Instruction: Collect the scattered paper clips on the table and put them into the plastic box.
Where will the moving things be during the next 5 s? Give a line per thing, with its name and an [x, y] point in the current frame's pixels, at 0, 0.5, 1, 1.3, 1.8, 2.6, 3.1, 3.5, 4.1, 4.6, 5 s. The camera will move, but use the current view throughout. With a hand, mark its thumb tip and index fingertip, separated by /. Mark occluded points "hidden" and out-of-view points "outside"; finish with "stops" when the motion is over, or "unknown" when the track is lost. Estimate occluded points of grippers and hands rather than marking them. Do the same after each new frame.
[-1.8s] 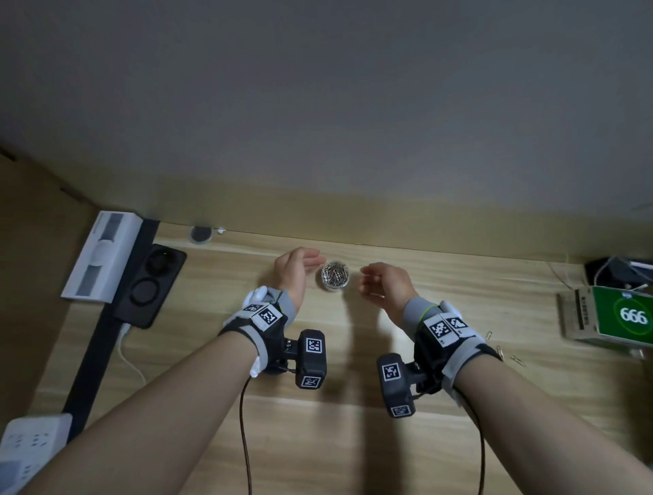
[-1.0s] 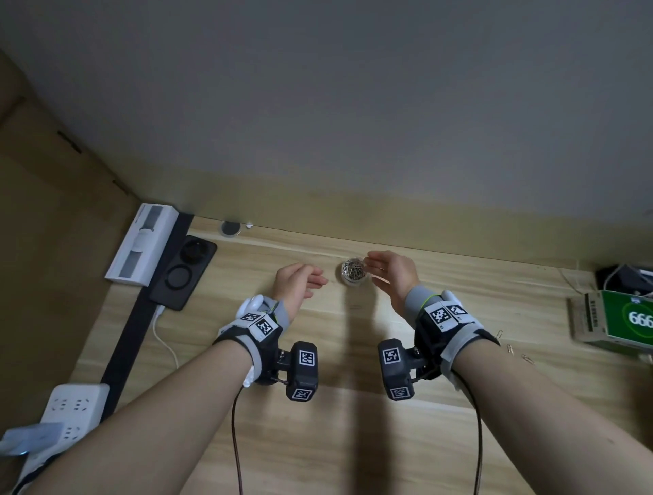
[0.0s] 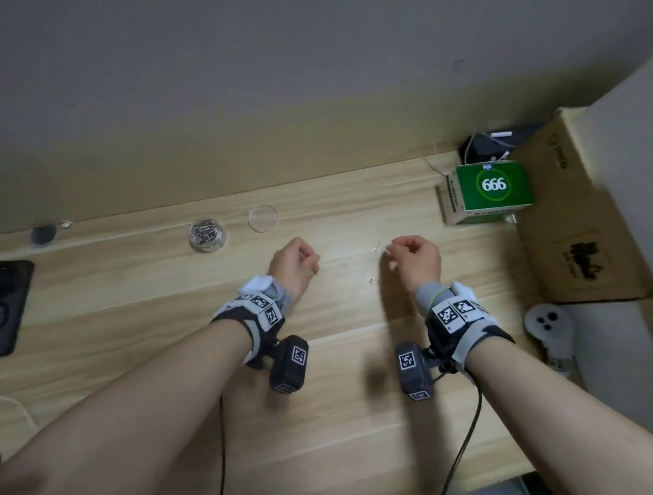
silver paper clip: [377, 246] [377, 246] [384, 249] [381, 251] [382, 253] [381, 258] [384, 260] [369, 258] [346, 254] hidden hidden
left hand: [311, 257]/[313, 258] [357, 240]/[355, 244] [382, 246]/[371, 249] [372, 242]/[363, 246] [379, 250]/[369, 254] [376, 265]/[366, 258] [381, 261]/[375, 266] [349, 272]/[353, 270] [351, 263]/[341, 253] [352, 251]/[343, 259] [353, 265]/[364, 262]
right hand: [389, 249]/[390, 248] [399, 255]/[400, 256] [436, 261]/[433, 262] [406, 260]/[413, 265] [453, 278]/[458, 283] [439, 267]/[451, 289] [417, 282]/[424, 287] [410, 280]/[410, 284] [437, 294]/[443, 305] [416, 279]/[422, 294] [403, 311]/[416, 303]

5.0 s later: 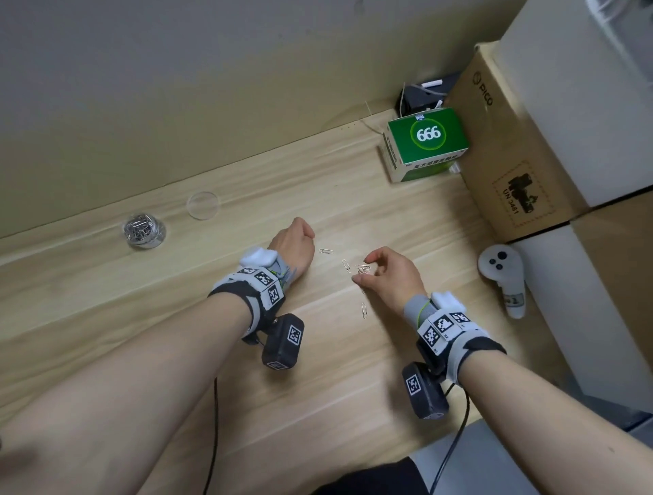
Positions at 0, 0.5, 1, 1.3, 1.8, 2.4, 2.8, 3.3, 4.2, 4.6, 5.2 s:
bunch of silver paper clips: [364, 270] [370, 286] [370, 286] [366, 285] [346, 282] [163, 229] [135, 221] [143, 218] [125, 224] hidden hidden
left hand: [297, 237]/[310, 234] [320, 241]/[321, 244] [330, 255]/[320, 262] [318, 262]/[309, 260] [283, 269]/[284, 280] [123, 225]/[126, 227] [115, 217]/[127, 220] [96, 206]/[122, 210] [101, 250]/[104, 240] [116, 257]/[115, 261] [117, 226]/[121, 227]
right hand: [355, 276]/[368, 265] [392, 270]/[393, 278] [375, 266]/[386, 281] [367, 291]/[375, 290] [345, 287]/[353, 295] [171, 235]/[180, 238] [157, 221]/[150, 224] [174, 222]/[163, 218] [131, 221]/[138, 225] [178, 211]/[181, 226] [165, 194]/[154, 207]

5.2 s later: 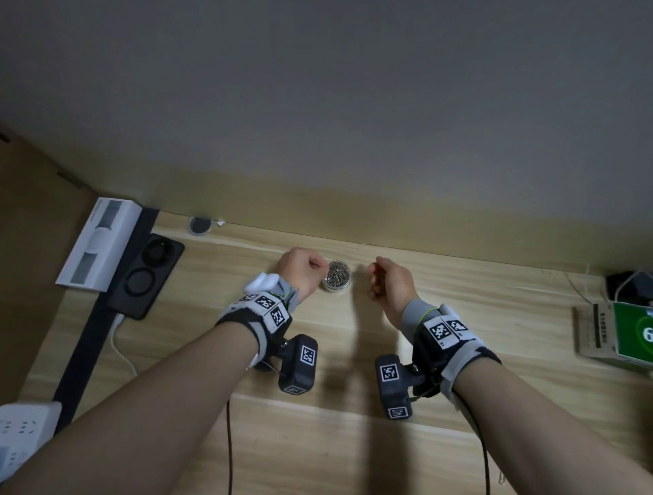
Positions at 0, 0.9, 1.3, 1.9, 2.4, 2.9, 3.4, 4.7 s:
left hand: [328, 268]/[329, 270] [294, 278]/[305, 276] [302, 279]/[312, 279] [426, 375]/[432, 383] [482, 436]/[493, 425] [503, 418]/[501, 416] [441, 364]/[434, 370] [338, 264]/[328, 263]
right hand: [377, 262]/[369, 272] [358, 239]/[334, 242] [387, 255]/[374, 255] [514, 408]/[507, 407] [506, 476]/[516, 475] [504, 473]/[507, 479] [476, 418]/[481, 424] [385, 272]/[400, 265]

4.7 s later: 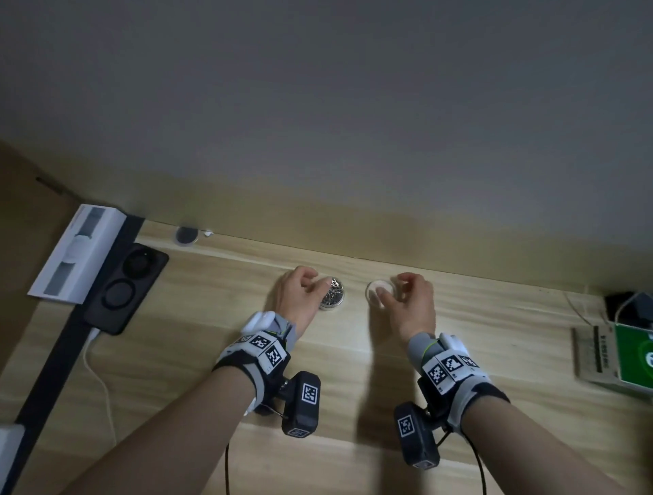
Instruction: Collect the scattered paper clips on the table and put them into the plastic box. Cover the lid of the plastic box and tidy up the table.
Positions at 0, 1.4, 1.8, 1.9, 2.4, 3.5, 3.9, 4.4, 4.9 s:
round clear plastic box of paper clips: [330, 293] [376, 333] [376, 332] [376, 333] [378, 339] [383, 352] stops
round clear plastic lid: [381, 293] [380, 331] [377, 330] [377, 330] [379, 338] [386, 351] stops
left hand: [329, 280]/[319, 278] [374, 316]/[374, 317] [370, 326]/[370, 318] [370, 328]/[372, 320] [374, 334]/[373, 327] [380, 377]/[380, 332] stops
right hand: [379, 288]/[394, 281] [392, 335]/[387, 324] [385, 336]/[387, 315] [386, 337]/[385, 315] [389, 346]/[386, 324] [395, 356]/[394, 334] [392, 357]/[395, 336] [386, 372]/[394, 332] [392, 371]/[399, 344]

